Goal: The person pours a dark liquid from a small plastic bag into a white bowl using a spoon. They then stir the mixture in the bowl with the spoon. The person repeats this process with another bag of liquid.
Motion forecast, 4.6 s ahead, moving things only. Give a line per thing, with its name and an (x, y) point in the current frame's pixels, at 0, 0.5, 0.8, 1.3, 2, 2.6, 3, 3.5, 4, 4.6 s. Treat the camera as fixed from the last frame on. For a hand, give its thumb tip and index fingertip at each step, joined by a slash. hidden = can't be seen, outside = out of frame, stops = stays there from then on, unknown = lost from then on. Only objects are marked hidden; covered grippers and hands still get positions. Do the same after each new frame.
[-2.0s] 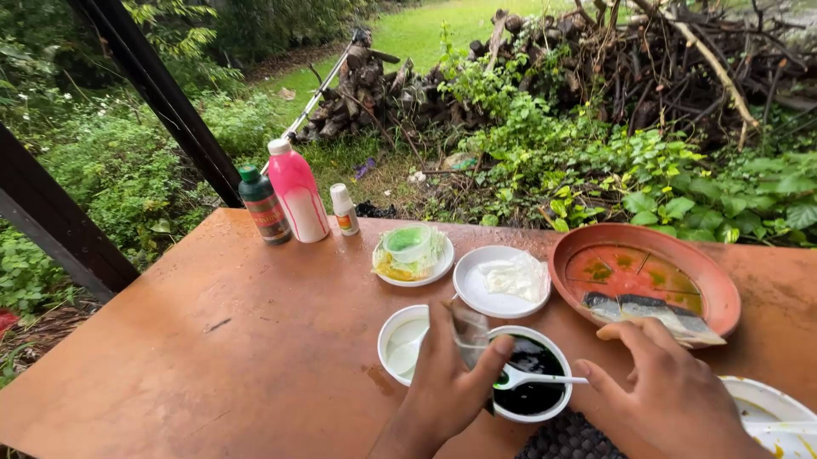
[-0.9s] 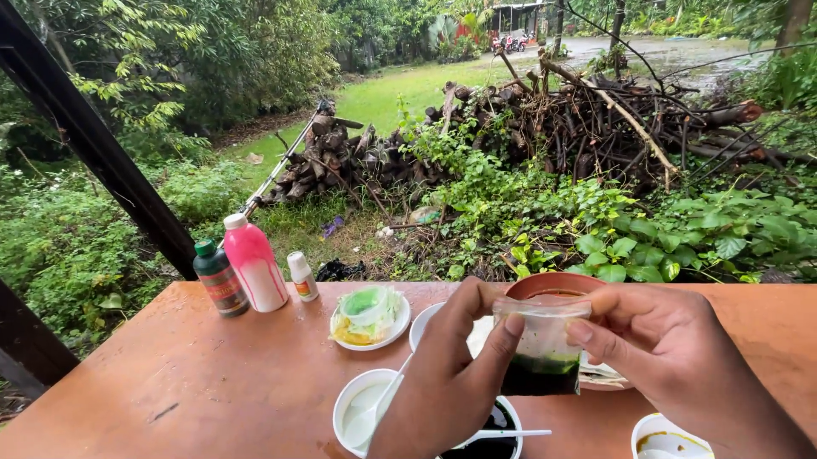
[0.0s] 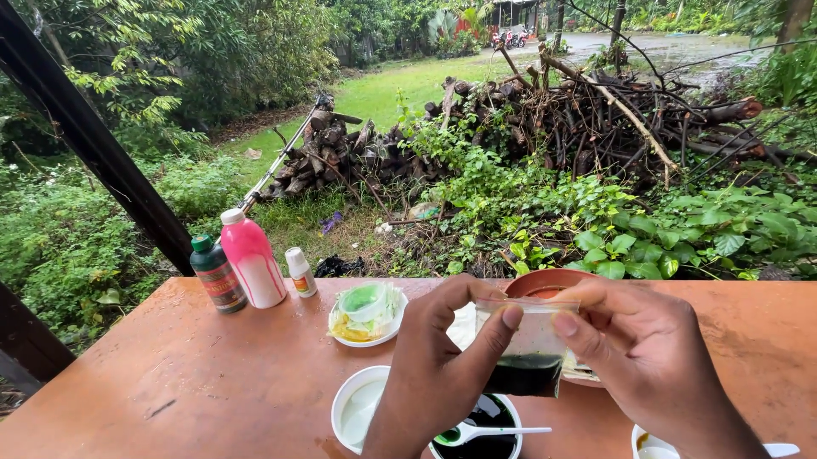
small clear zip bag of dark green liquid: (527, 349) (535, 349) (534, 345) (539, 350) (543, 348) (553, 356) (538, 359) (545, 360) (596, 296) (631, 301)
left hand: (514, 304)/(502, 313) (519, 309)/(513, 314) (518, 305)/(511, 328) (520, 312)/(516, 332) (528, 320)/(520, 322) (528, 320)/(527, 325) (527, 327)/(524, 332) (523, 326)/(514, 335) (464, 307)/(459, 281) (436, 329)/(435, 297)
right hand: (557, 316)/(541, 322) (560, 312)/(552, 328) (553, 323)/(543, 322) (563, 311)/(552, 332) (570, 310)/(561, 327) (553, 321)/(553, 339) (550, 343)/(548, 350) (560, 339)/(557, 350) (604, 272)/(600, 276) (648, 287)/(638, 290)

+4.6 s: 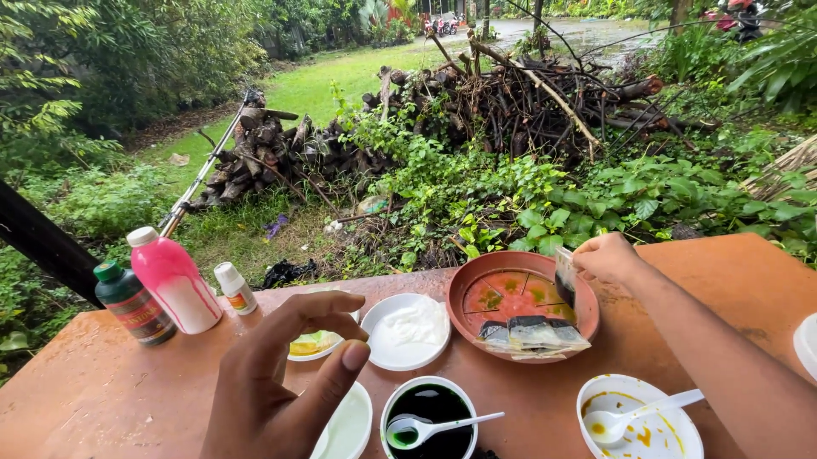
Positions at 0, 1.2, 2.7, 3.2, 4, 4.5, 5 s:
small clear zip bag of dark green liquid: (566, 277) (578, 288) stops
small clear zip bag: hidden hidden (411, 371) (421, 343) (430, 335) (436, 324) (439, 329)
left hand: (361, 345)/(360, 308) (251, 335)/(271, 298) (404, 336)/(399, 351) (425, 329)/(404, 356) (414, 347)/(396, 365) (424, 352)/(419, 366) (398, 312)/(380, 299)
right hand: (579, 262)/(571, 265) (424, 308)/(435, 297) (399, 357)/(429, 348) (424, 325)/(437, 332) (447, 332)/(442, 320) (440, 335)/(428, 314) (437, 320)/(443, 328)

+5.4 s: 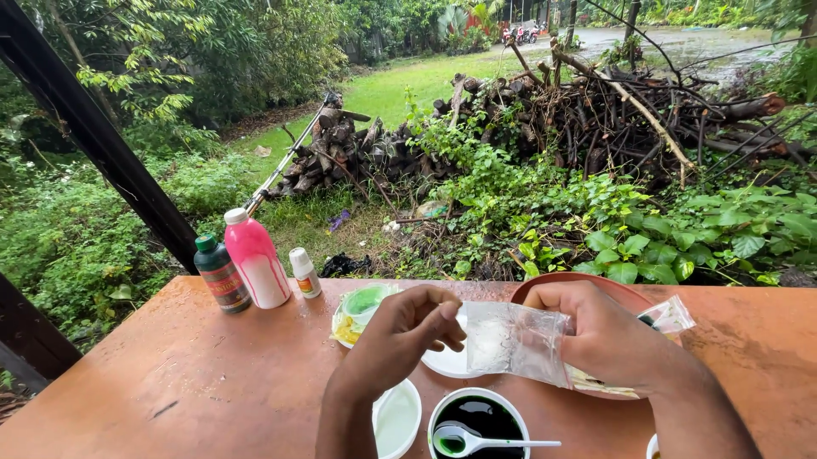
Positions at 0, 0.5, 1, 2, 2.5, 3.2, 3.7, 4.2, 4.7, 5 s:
small clear zip bag: (516, 343) (507, 342) (539, 340) (559, 341) (541, 352) outside outside outside outside outside
green-stained white plastic spoon: (495, 442) (495, 442) (495, 442) (495, 442) (495, 442) (482, 446) (481, 442) (496, 424) (502, 424) (503, 425)
left hand: (456, 306)/(458, 316) (469, 311)/(458, 333) (558, 384)/(547, 300) (573, 380)/(549, 332) (562, 376)/(535, 324) outside/(408, 449) outside outside/(440, 448) outside/(431, 443) outside/(434, 441)
right hand: (514, 332)/(519, 339) (505, 334)/(522, 345) (507, 330)/(526, 324) (533, 354)/(522, 310) (549, 326)/(534, 309) (528, 443)/(531, 415) (525, 444)/(531, 431) (538, 412)/(523, 405) (552, 414)/(530, 415) (554, 416)/(535, 415)

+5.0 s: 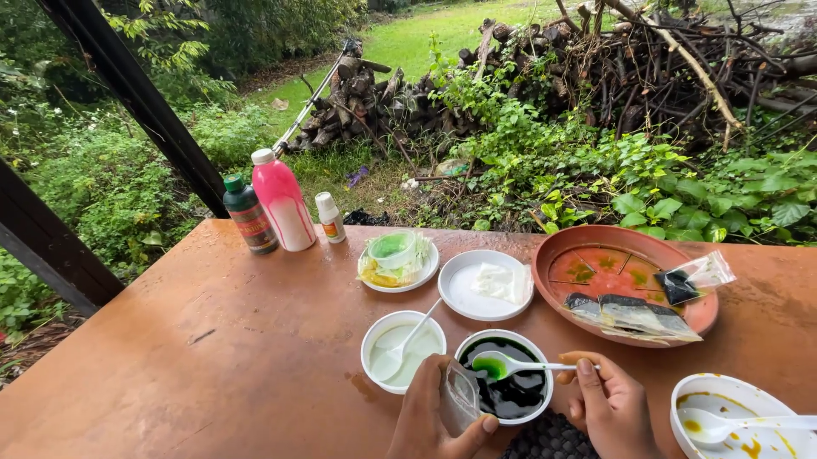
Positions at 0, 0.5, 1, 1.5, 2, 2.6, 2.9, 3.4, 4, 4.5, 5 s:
small clear zip bag: (460, 399) (460, 398) (460, 397) (461, 402) (464, 408) (469, 408) (469, 405) (470, 412) (470, 419) (459, 402) (461, 401)
green-stained white plastic spoon: (529, 366) (530, 369) (531, 378) (534, 387) (534, 387) (539, 364) (542, 358) (532, 379) (545, 372) (555, 366) (537, 374)
left hand: (496, 415)/(463, 375) (499, 413)/(459, 382) (499, 416)/(458, 379) (500, 418)/(471, 377) (502, 422)/(461, 393) (506, 420)/(471, 391) (507, 418)/(468, 386) (510, 428)/(469, 377) (504, 429)/(467, 392) (492, 415)/(457, 376) (496, 415)/(461, 379)
right hand: (580, 361)/(560, 360) (587, 358)/(564, 364) (590, 358)/(566, 369) (587, 361)/(566, 376) (588, 360)/(566, 375) (606, 343)/(581, 351) (619, 334)/(592, 346) (604, 344)/(576, 361) (490, 410)/(485, 424) (605, 343)/(600, 342) (582, 357)/(568, 363)

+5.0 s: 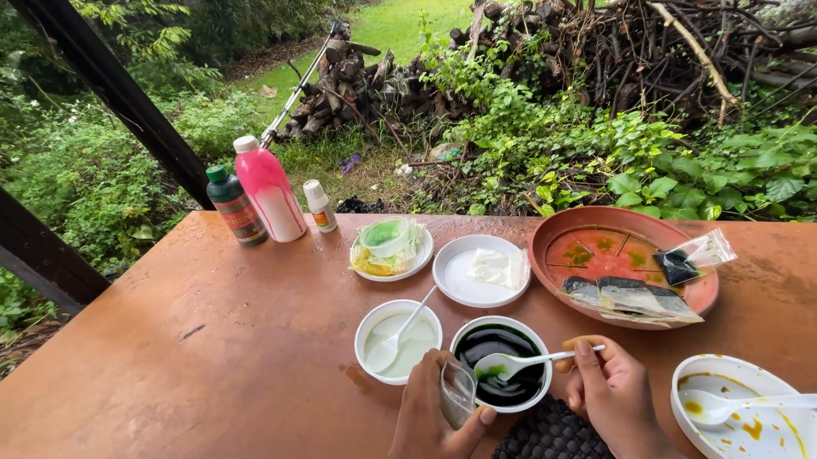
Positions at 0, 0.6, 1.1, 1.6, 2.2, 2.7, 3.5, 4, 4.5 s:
left hand: (494, 406)/(457, 369) (498, 407)/(463, 373) (502, 408)/(463, 371) (499, 406)/(463, 373) (496, 404)/(463, 368) (495, 401)/(463, 367) (477, 403)/(456, 372) (484, 413)/(460, 374) (481, 403)/(453, 372)
right hand: (581, 342)/(567, 348) (582, 344)/(567, 356) (580, 345)/(564, 357) (574, 347)/(561, 360) (564, 351)/(552, 360) (558, 354)/(555, 361) unknown

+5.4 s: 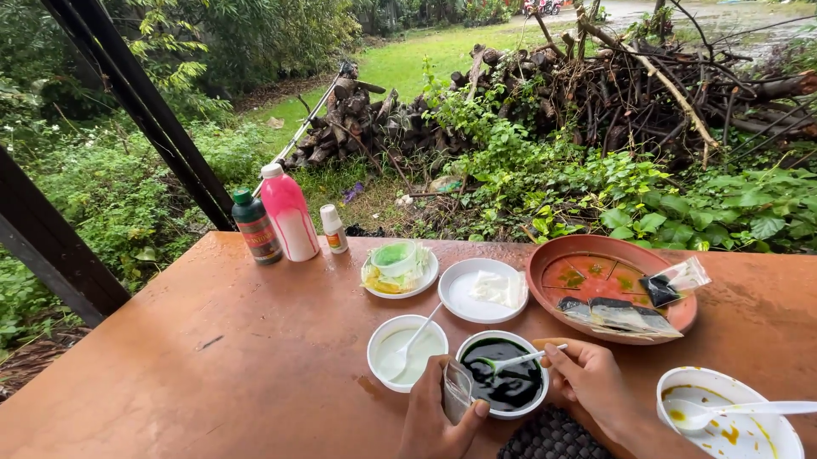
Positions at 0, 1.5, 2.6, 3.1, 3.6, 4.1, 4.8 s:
green-stained white plastic spoon: (517, 361) (527, 376) (534, 376) (537, 355) (516, 359) (517, 349) (528, 364)
left hand: (486, 398)/(461, 374) (490, 397)/(465, 372) (492, 398)/(466, 377) (501, 401)/(466, 377) (502, 409)/(467, 377) (496, 405)/(463, 379) (491, 400)/(465, 375)
right hand: (548, 347)/(534, 344) (570, 347)/(553, 358) (575, 346)/(558, 357) (587, 326)/(569, 336) (559, 321)/(543, 338) (567, 312)/(549, 325) (576, 340)/(558, 349)

